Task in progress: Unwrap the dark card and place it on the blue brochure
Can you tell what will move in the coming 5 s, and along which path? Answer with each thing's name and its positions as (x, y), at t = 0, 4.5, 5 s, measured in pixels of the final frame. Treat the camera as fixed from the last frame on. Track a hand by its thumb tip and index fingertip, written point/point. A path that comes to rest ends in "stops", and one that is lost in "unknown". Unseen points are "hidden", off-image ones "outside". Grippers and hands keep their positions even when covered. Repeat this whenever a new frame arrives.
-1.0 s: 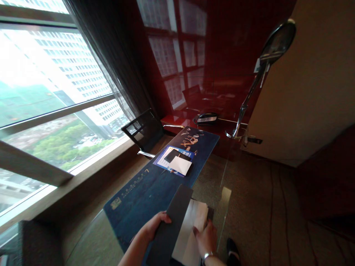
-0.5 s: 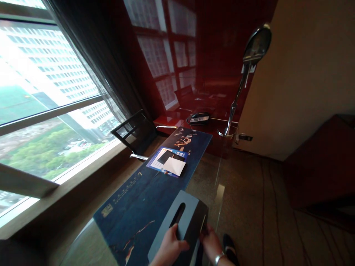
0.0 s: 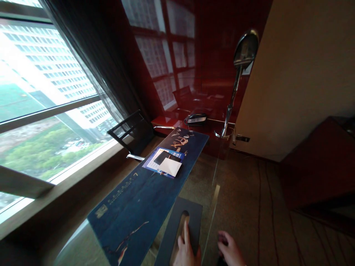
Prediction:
dark gray tissue box: (182, 231) (176, 256) (164, 243)
white tissues: hidden outside (155, 257)
left hand: (194, 249)/(185, 222) outside/(190, 254) (154, 262)/(150, 251)

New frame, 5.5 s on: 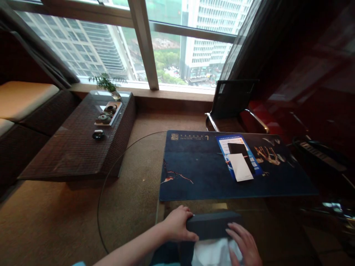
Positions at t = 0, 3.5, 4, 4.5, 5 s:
white tissues: (214, 253) outside outside outside outside
right hand: (227, 244)/(221, 225) outside outside outside outside

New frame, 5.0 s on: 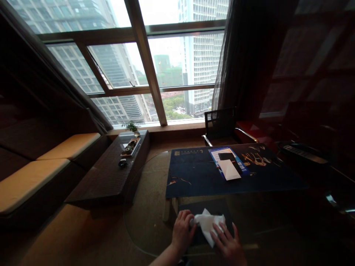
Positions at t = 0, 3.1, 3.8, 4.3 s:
white paper sheet: (229, 169) hidden (251, 148) (237, 155)
dark card holder: (227, 157) (227, 157) (233, 165) (227, 164)
wooden pencil: hidden (231, 154) (227, 155) (225, 164)
left hand: (193, 224)/(194, 219) (215, 162)/(217, 160) (229, 159)/(229, 160) (229, 174)/(226, 169)

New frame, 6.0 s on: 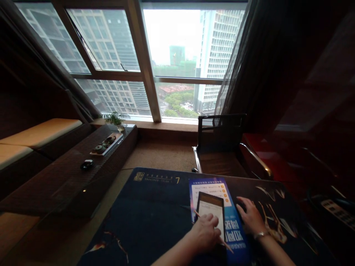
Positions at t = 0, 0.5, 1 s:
left hand: (221, 243)/(216, 236) outside/(222, 227) unknown
right hand: (237, 203)/(236, 198) (236, 223)/(237, 216) (235, 228)/(231, 228)

